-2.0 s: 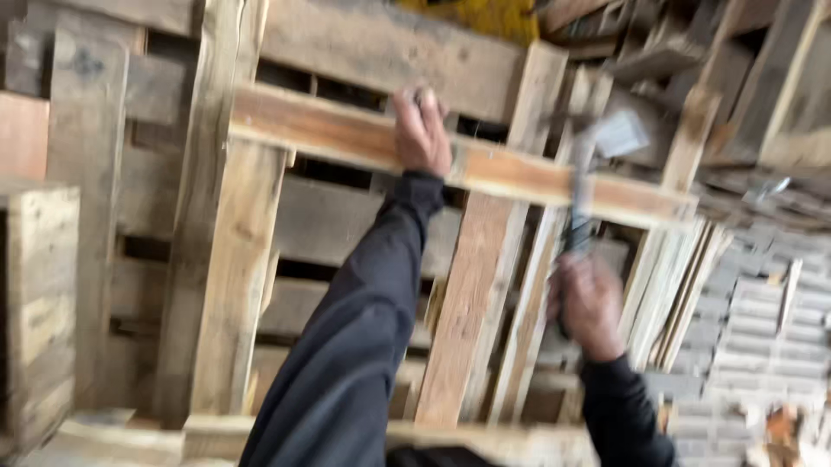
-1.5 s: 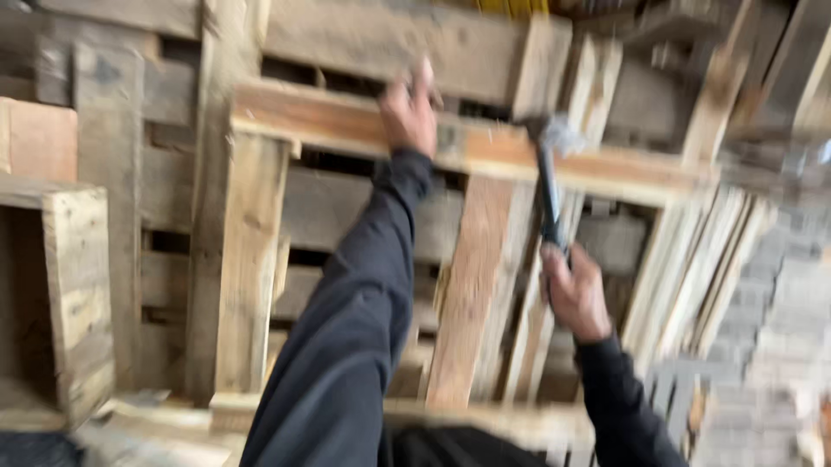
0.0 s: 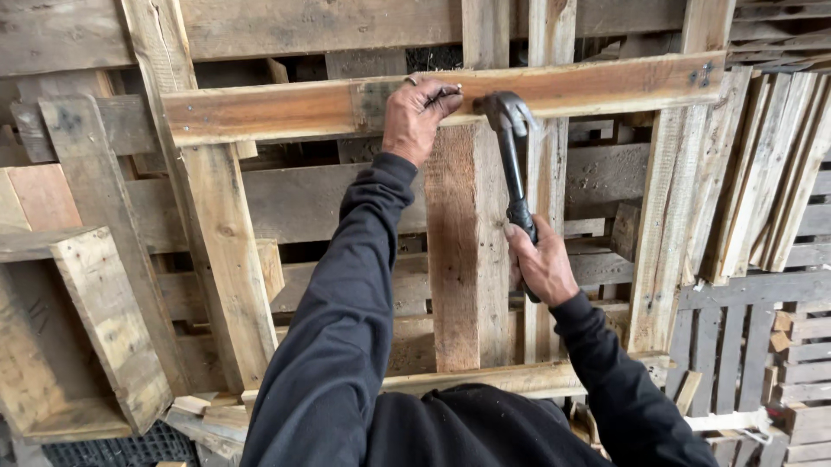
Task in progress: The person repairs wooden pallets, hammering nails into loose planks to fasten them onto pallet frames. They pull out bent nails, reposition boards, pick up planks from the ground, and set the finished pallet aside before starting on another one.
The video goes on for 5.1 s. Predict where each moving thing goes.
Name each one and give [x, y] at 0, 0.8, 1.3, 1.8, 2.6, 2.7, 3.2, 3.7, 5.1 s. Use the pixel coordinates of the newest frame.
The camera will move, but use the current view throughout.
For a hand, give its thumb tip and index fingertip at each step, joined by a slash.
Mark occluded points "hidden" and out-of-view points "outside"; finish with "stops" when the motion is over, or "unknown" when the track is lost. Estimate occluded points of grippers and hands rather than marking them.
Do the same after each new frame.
claw hammer with black grip: [513, 175] [624, 201] [549, 163] [504, 163] [683, 121] [573, 147] [734, 176] [672, 222] [747, 172]
handful of nails: [441, 93] [365, 45] [368, 43] [381, 43] [369, 46] [398, 50] [535, 69] [660, 87] hidden
left hand: [456, 97]/[455, 93] [376, 29]/[384, 39] [374, 33]/[377, 32] [388, 34]/[392, 42] [377, 37]/[387, 51] [366, 47]/[373, 56] [597, 86]/[591, 86] [679, 92]/[677, 87] [641, 33]/[633, 41]
right hand: [510, 230]/[512, 236] [575, 222]/[567, 230] [553, 207]/[544, 212] [549, 207]/[534, 216] [565, 207]/[561, 194] [531, 211]/[534, 206] [682, 224]/[672, 227] [669, 271]/[661, 275] [749, 215]/[727, 234]

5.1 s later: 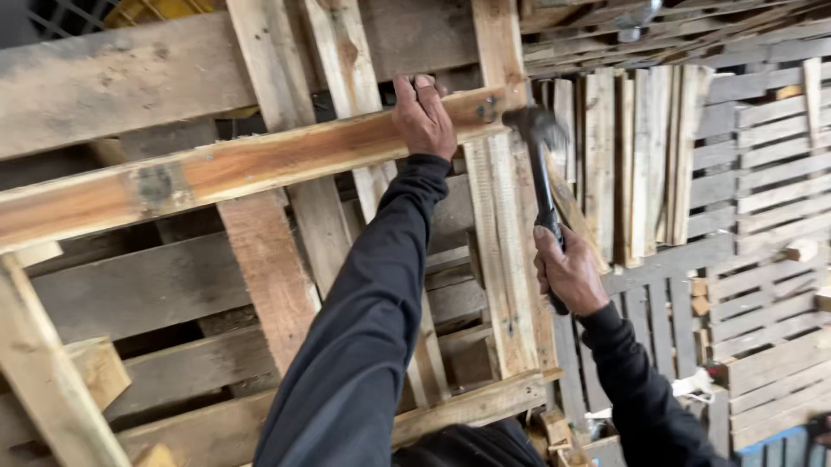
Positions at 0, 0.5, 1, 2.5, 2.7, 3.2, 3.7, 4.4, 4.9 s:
claw hammer with black grip: [543, 188] [543, 192] [541, 193] [763, 270] [522, 175] [546, 162] [537, 171] [523, 191] [606, 164]
left hand: [420, 71]/[423, 76] [441, 67]/[427, 42] [430, 76]/[421, 50] [420, 66]/[408, 42] [408, 67]/[400, 53] [410, 74]/[408, 68] [411, 78]/[410, 70] [410, 58]/[398, 54] [305, 287]/[305, 284]
right hand: [549, 230]/[542, 247] [543, 233]/[532, 244] [545, 237]/[541, 250] [710, 303]/[666, 249] [535, 215]/[526, 232] [550, 212]/[542, 232] [543, 215]/[537, 231] [532, 228]/[533, 244] [563, 242]/[554, 234]

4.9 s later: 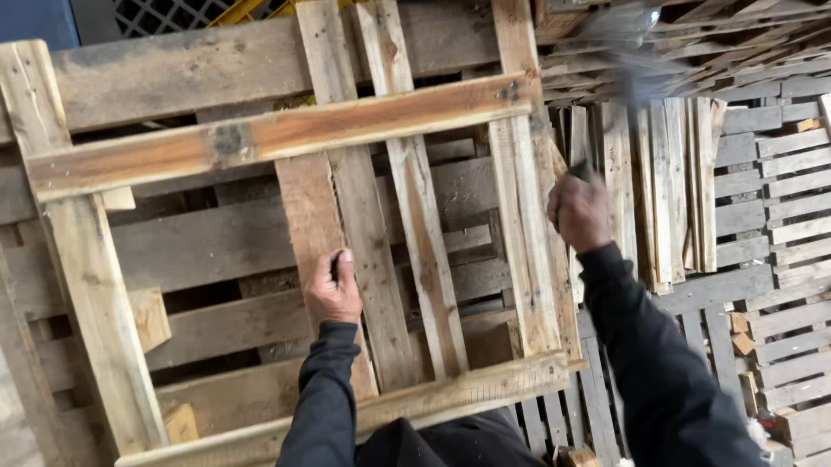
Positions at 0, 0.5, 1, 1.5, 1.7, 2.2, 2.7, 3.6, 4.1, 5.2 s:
claw hammer with black grip: [610, 117] [566, 218] [525, 243] [402, 276] [246, 339] [44, 404] [100, 372] hidden hidden hidden
handful of nails: [335, 267] [223, 329] [112, 391] [2, 451] hidden hidden hidden hidden hidden hidden
left hand: [339, 247]/[339, 247] [355, 225]/[356, 222] [273, 233]/[287, 230] outside outside [49, 410]/[72, 389] [119, 395]/[113, 392] [443, 404]/[442, 379] [434, 394]/[436, 375] [463, 355]/[438, 325]
right hand: [576, 191]/[568, 191] [562, 268]/[575, 256] [560, 279]/[586, 268] [425, 320]/[441, 327] [275, 373]/[298, 358] [73, 461]/[96, 416] [271, 373]/[275, 351] [399, 417]/[405, 387] [401, 414]/[405, 387] outside/[562, 461]

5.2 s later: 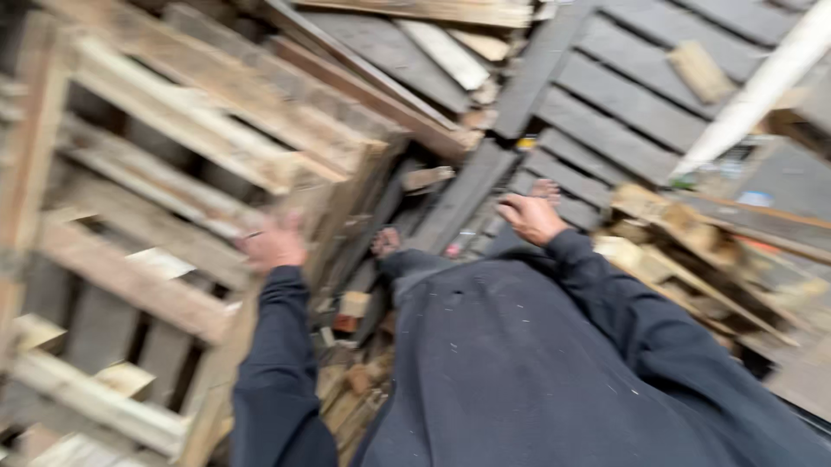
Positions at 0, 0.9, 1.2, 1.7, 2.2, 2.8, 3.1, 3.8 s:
left hand: [301, 209]/[271, 209] [568, 122]/[547, 126] outside outside outside outside outside outside
right hand: [500, 206]/[499, 199] [699, 93]/[689, 101] outside outside outside outside outside outside

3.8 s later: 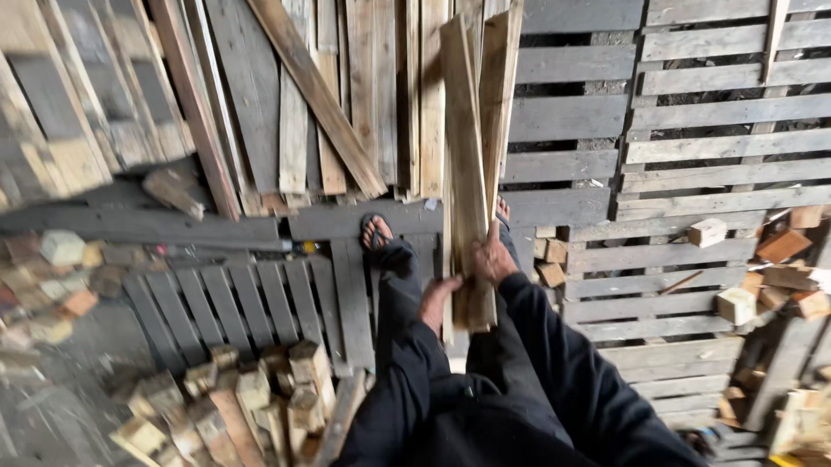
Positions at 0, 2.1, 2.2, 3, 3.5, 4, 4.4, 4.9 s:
pale gray plank: [457, 208] outside stops
tan weathered plank: [467, 169] hidden hidden hidden hidden hidden hidden outside
light yellow plank: [497, 110] hidden hidden hidden hidden outside stops
left hand: [460, 270]/[468, 271] [90, 275]/[104, 262] [298, 299]/[293, 298] [362, 302]/[349, 289] [168, 351]/[168, 326] outside outside outside
right hand: [459, 233]/[472, 209] [232, 314]/[228, 302] [343, 327]/[345, 318] [384, 243]/[382, 235] outside outside outside outside

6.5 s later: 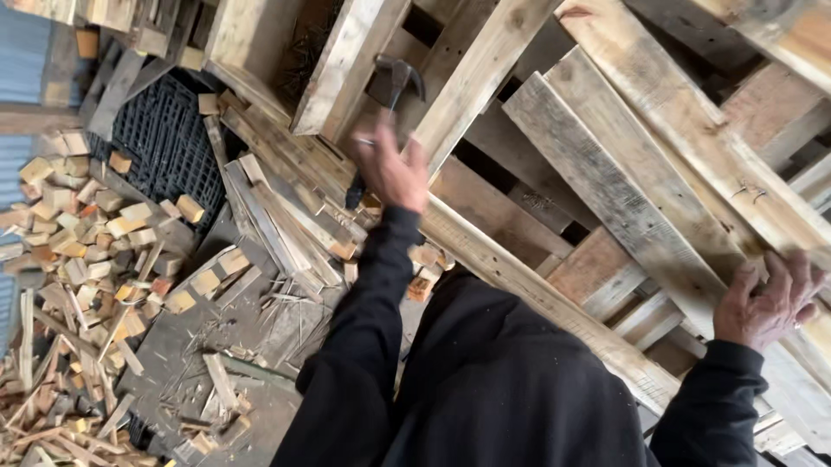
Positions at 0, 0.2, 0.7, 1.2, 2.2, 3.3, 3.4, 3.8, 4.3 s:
claw hammer with black grip: [387, 110] [389, 123] [372, 150] [798, 307] [707, 286] [756, 342] [759, 349] [766, 328] [810, 362]
orange-tinted plank with bent nails: [727, 162] [721, 171] [746, 226] [735, 227] [782, 261] [767, 252] [765, 257] [771, 259] [775, 258]
left hand: [417, 141]/[391, 116] [391, 143]/[372, 142] [390, 163]/[385, 174] [667, 197]/[703, 129] [761, 179]/[754, 170] [796, 203]/[759, 196] [797, 202]/[748, 198] [784, 189]/[730, 195] [791, 190]/[732, 194]
right hand: [744, 269]/[755, 262] [734, 283]/[748, 273] [581, 285]/[590, 262] [707, 341]/[714, 342] [670, 347]/[692, 350] [714, 365]/[682, 353] [721, 375]/[684, 357] [725, 354]/[677, 335] [742, 369]/[701, 351]

